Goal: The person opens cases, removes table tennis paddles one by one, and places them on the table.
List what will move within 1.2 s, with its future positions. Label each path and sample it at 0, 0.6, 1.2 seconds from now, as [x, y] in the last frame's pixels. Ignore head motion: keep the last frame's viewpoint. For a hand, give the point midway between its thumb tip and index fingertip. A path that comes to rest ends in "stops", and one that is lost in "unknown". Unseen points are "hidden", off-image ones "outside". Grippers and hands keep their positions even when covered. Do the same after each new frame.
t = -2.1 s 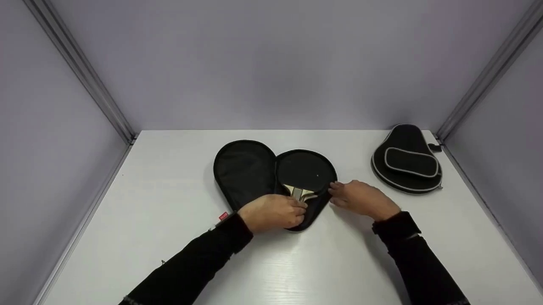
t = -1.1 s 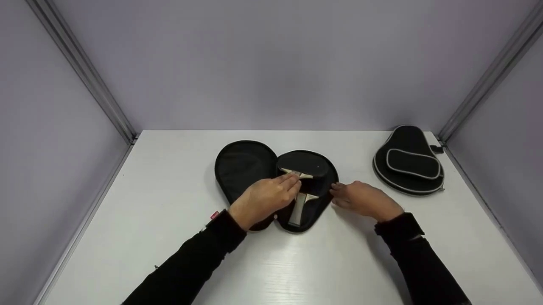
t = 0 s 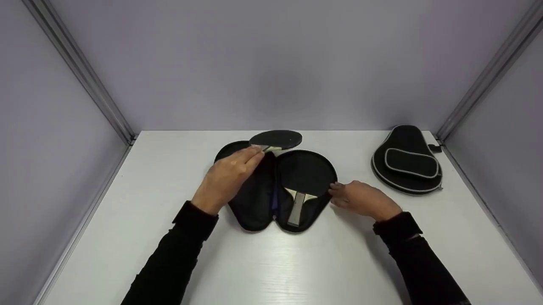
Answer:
black table tennis paddle: hidden [232, 128] [194, 128]

